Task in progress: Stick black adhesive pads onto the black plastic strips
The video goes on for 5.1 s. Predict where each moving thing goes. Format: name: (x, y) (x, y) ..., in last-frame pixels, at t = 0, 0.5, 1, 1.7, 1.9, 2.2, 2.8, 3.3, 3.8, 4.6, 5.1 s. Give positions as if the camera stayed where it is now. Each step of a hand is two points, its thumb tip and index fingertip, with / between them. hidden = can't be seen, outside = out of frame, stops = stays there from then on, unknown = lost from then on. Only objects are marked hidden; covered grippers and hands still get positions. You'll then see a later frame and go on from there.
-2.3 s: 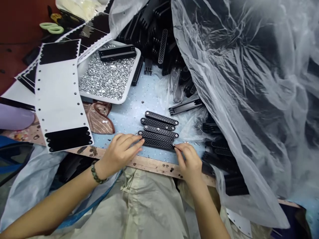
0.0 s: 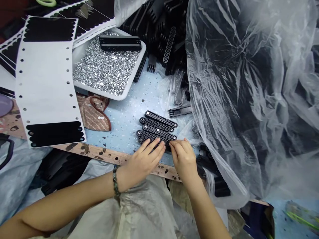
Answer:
left hand: (158, 161)/(166, 148) (157, 160)/(166, 149) (156, 160)/(162, 150) (157, 161)/(162, 155) (158, 161)/(163, 153) (157, 161)/(161, 155) (158, 160)/(164, 153) (156, 159)/(162, 153) (157, 161)/(164, 152) (157, 162)/(161, 153) (158, 162)/(162, 156)
right hand: (173, 147)/(168, 144) (173, 151)/(168, 143) (158, 146)/(151, 140) (143, 139)/(144, 145) (147, 138)/(146, 143) (144, 141)/(145, 144) (146, 138)/(146, 142) (145, 140)/(144, 143) (147, 139)/(147, 143) (142, 140)/(142, 143) (143, 148)/(140, 143)

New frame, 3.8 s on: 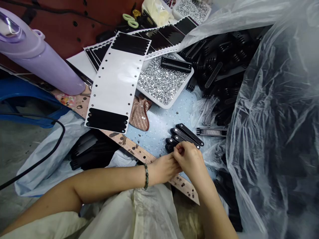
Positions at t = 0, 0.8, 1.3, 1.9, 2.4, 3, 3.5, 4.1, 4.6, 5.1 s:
white backing sheet with black pads: (116, 81) (116, 81) (116, 81) (116, 81) (116, 81) (119, 88) (122, 90) (135, 89) (144, 98) (144, 88)
black adhesive pad: hidden hidden hidden hidden hidden hidden hidden (122, 120) (170, 116) (179, 150)
left hand: (177, 171)/(185, 165) (176, 172)/(181, 165) (175, 172)/(180, 168) (175, 173)/(180, 168) (185, 177)/(191, 163) (94, 115)/(82, 98) (105, 126)/(107, 115) (133, 124)/(141, 121) (133, 126)/(135, 119) (158, 149)/(164, 143)
right hand: (177, 148)/(176, 152) (175, 148)/(172, 151) (173, 155)/(169, 149) (173, 157)/(168, 150) (189, 143)/(186, 143) (148, 116)/(145, 113) (137, 114)/(138, 109) (139, 125)/(130, 114) (177, 114)/(170, 114) (179, 157)/(176, 151)

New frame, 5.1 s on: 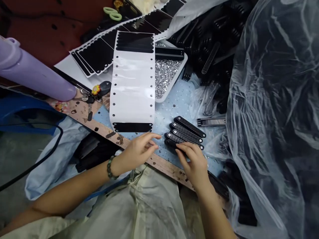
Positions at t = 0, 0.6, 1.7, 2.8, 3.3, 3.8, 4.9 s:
white backing sheet with black pads: (134, 85) (134, 85) (134, 85) (139, 79) (138, 76) stops
black adhesive pad: (174, 145) (175, 146) (180, 150) stops
black adhesive pad: hidden hidden hidden (134, 123) (216, 137) (174, 133) (181, 140)
left hand: (155, 146)/(161, 139) (168, 143)/(174, 140) (168, 146)/(168, 139) (128, 127)/(130, 129) (123, 127)/(117, 111) (168, 132)/(175, 129) (175, 136)/(174, 136)
right hand: (179, 151)/(175, 146) (178, 150)/(174, 145) (193, 153)/(203, 154) (135, 129)/(128, 125) (217, 133)/(223, 132) (175, 135)/(171, 134) (191, 145)/(189, 146)

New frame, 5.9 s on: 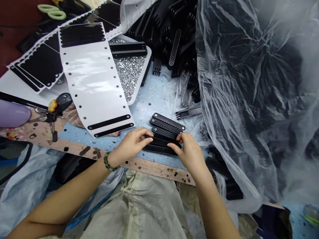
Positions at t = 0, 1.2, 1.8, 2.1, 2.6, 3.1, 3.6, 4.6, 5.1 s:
white backing sheet with black pads: (95, 81) (95, 81) (95, 81) (95, 81) (95, 81) (95, 81) (95, 81) (95, 81) (106, 128)
left hand: (153, 138)/(154, 137) (158, 154)/(168, 144) (159, 155)/(168, 143) (161, 155)/(167, 142) (161, 156)/(168, 142) (157, 151)/(167, 143) (153, 154)/(157, 138) (72, 61)/(76, 66) (91, 110)/(74, 90)
right hand: (170, 142)/(176, 140) (185, 148)/(179, 150) (179, 145)/(180, 144) (178, 145)/(181, 146) (181, 145)/(185, 144) (179, 157)/(175, 153) (176, 162)/(179, 160) (171, 156)/(170, 152) unknown

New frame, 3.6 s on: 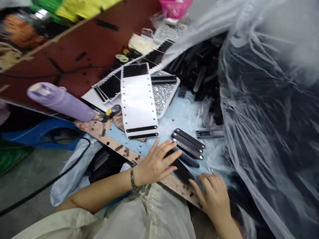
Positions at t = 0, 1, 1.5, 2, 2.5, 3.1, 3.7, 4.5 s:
white backing sheet with black pads: (138, 101) (138, 101) (137, 133) (134, 134) (143, 145) (147, 139) (151, 139) (151, 139)
black adhesive pad: hidden hidden hidden hidden (147, 122) (196, 112) (176, 141) (183, 146)
left hand: (171, 163)/(178, 149) (130, 88)/(129, 90) (132, 119)/(124, 104) (131, 117)/(132, 114) (138, 126)/(141, 124) (142, 116)/(145, 116) (168, 141)/(173, 136) (176, 141)/(178, 142)
right hand: (192, 179)/(196, 178) (187, 173)/(186, 168) unknown

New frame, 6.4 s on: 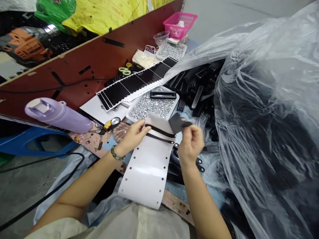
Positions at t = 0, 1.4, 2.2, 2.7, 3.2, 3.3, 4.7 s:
black adhesive pad: (179, 123) (182, 154) (188, 158) stops
black adhesive pad: hidden (160, 131) (160, 131) (160, 131) (165, 130) (166, 130) (178, 145)
left hand: (150, 126)/(149, 130) (174, 152)/(178, 148) (181, 152)/(184, 152) (171, 150)/(173, 136) unknown
right hand: (187, 129)/(182, 127) (184, 158)/(181, 152) (197, 163)/(193, 163) (203, 165)/(206, 167) (199, 155)/(195, 151) (190, 151)/(186, 145) (185, 146)/(181, 142)

